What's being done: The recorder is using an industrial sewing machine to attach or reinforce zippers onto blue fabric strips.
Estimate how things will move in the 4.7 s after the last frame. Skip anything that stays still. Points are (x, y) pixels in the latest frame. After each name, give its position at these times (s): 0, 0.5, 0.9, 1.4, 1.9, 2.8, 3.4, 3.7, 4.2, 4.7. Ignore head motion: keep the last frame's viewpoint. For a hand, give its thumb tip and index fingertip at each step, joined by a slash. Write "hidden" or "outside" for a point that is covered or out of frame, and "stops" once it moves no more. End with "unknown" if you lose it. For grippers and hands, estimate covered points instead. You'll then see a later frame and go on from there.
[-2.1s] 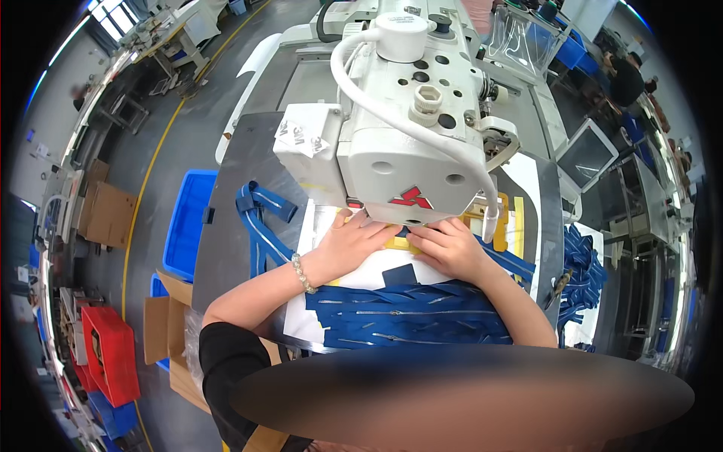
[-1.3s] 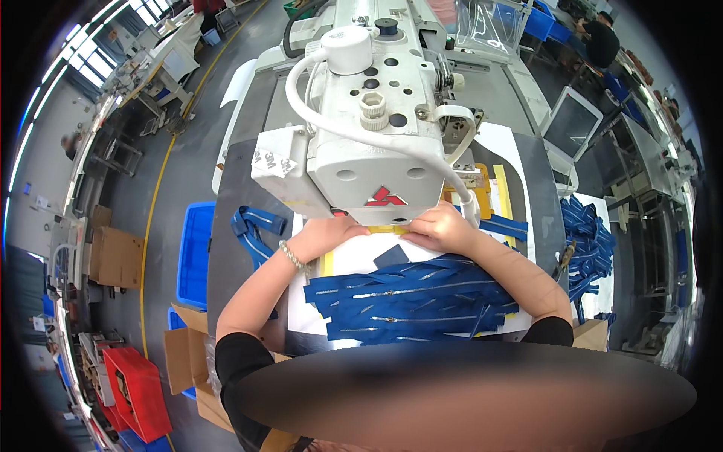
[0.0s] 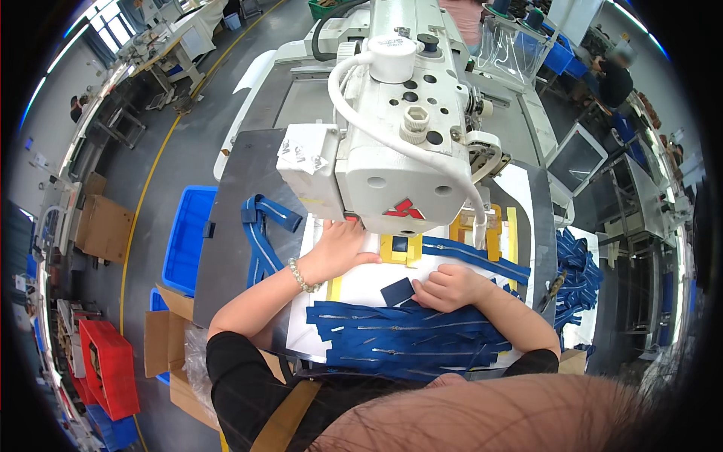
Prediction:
blue zipper with dark end tab: (497, 266) (502, 266) (504, 266) (502, 271) (498, 269) (428, 321) (294, 267) (272, 243) (270, 261) (270, 261)
left hand: (376, 261)/(366, 222) (378, 266)/(364, 236) (378, 265)/(369, 229) (381, 265)/(376, 232) (386, 266)/(391, 239) (394, 313)/(414, 264) (314, 235)/(304, 214) (335, 273)/(328, 252) (389, 270)/(405, 256) (387, 285)/(397, 277)
right hand: (419, 293)/(421, 285) (425, 261)/(423, 246) (436, 260)/(432, 238) (436, 249)/(429, 240) (434, 256)/(423, 246) (443, 365)/(415, 364) (409, 349)/(388, 333) (413, 299)/(412, 278) (413, 278)/(416, 268) (411, 294)/(407, 286)

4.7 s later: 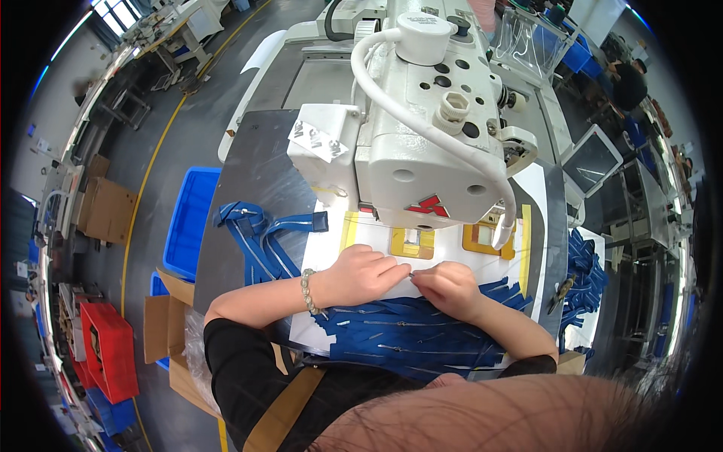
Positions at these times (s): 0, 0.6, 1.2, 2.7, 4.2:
small dark blue fabric patch: (410, 275) (411, 280) (413, 264) (408, 258) (407, 261)
left hand: (395, 278)/(405, 270) (395, 296)/(402, 290) (405, 279)/(402, 269) (406, 263)/(393, 261) (402, 265)/(386, 268)
right hand: (419, 287)/(416, 279) (414, 280)/(412, 275) (421, 262)/(420, 263) (411, 271)/(415, 266) (408, 272)/(412, 272)

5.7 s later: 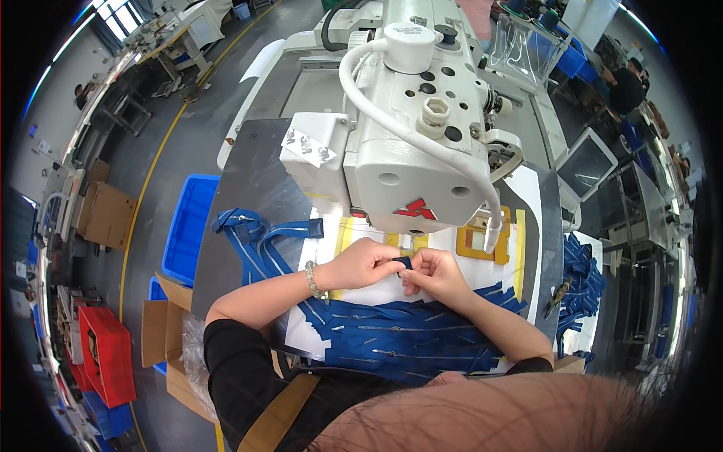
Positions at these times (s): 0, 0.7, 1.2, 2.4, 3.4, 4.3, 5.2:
left hand: (399, 269)/(382, 269) (402, 272)/(385, 273) (399, 264)/(383, 267) (398, 265)/(397, 255) (398, 272)/(393, 268) (394, 263)/(388, 261) (400, 267)/(385, 271)

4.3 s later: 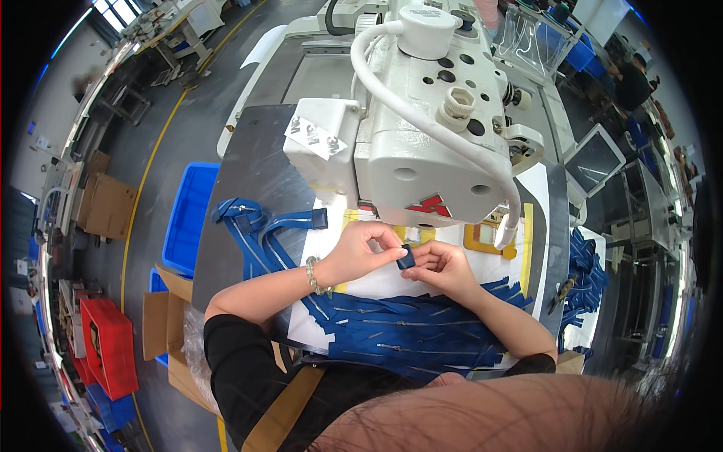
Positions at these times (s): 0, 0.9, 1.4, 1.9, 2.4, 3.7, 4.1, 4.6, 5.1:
small dark blue fabric patch: (406, 258) (406, 258) (406, 258) (407, 260) (412, 233) stops
left hand: (400, 256)/(393, 253) (406, 259)/(390, 263) (406, 260)/(385, 263) (403, 264)/(384, 265) (396, 259)/(403, 244) stops
right hand: (408, 274)/(407, 260) (412, 264)/(412, 264) (411, 263)/(410, 264) (408, 267)/(415, 268) (414, 232)/(419, 242) (441, 256)/(423, 243) (438, 252)/(423, 243) (442, 245)/(430, 235) (426, 306)/(428, 294)

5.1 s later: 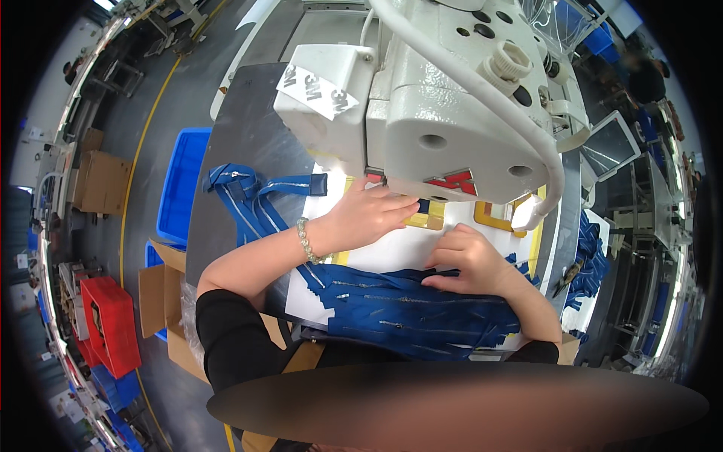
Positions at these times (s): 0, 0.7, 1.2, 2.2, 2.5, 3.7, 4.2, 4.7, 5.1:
blue zipper with silver teeth: hidden (416, 295) (456, 262) (482, 216) (492, 219) (450, 202) stops
right hand: (431, 281)/(434, 269) (419, 298)/(421, 292) (453, 258)/(454, 251) (466, 220)/(456, 201) (457, 176)/(457, 152) (456, 226)/(450, 212) (459, 223)/(453, 213) stops

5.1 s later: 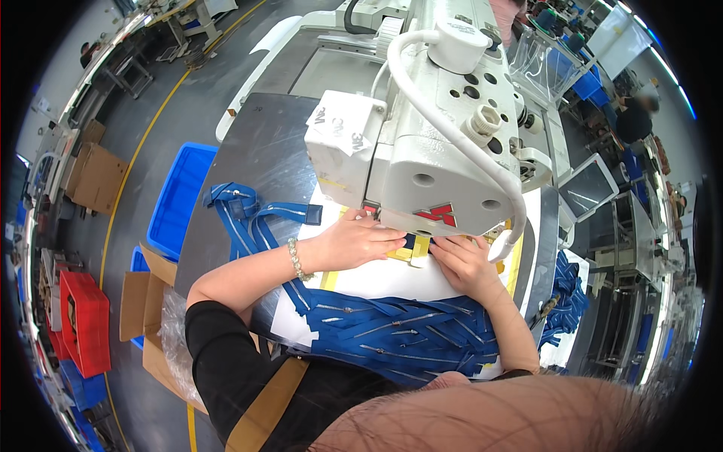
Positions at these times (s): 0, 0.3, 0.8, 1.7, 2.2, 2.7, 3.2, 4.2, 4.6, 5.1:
blue zipper with silver teeth: (434, 242) (435, 245) (435, 245) (436, 245) (436, 246) (440, 245) (439, 246) (483, 303) (482, 300) (481, 291)
right hand: (442, 258)/(435, 248) (444, 258)/(438, 249) (445, 260)/(436, 251) (444, 261)/(439, 251) (445, 256)/(441, 247) (451, 257)/(448, 250) (452, 258)/(448, 251) (425, 250)/(419, 242) (427, 254)/(419, 245) (445, 247)/(428, 237)

